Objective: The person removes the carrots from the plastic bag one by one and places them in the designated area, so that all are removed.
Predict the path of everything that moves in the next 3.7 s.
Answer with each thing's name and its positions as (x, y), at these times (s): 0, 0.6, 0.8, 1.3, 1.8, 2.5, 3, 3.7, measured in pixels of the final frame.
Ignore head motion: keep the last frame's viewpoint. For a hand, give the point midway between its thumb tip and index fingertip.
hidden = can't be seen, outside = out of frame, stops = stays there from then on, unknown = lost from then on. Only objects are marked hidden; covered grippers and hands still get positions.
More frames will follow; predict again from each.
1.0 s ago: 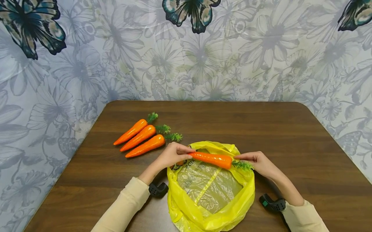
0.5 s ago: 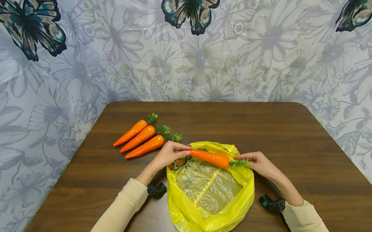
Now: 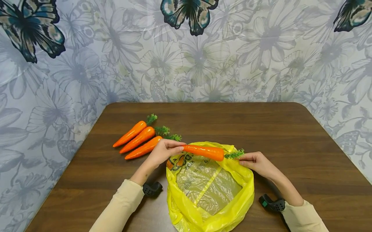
orange carrot with green leaves: (208, 152) (176, 129) (160, 122) (133, 119) (128, 121) (129, 126) stops
left hand: (184, 147) (151, 132) (135, 129) (111, 130) (107, 132) (110, 135) stops

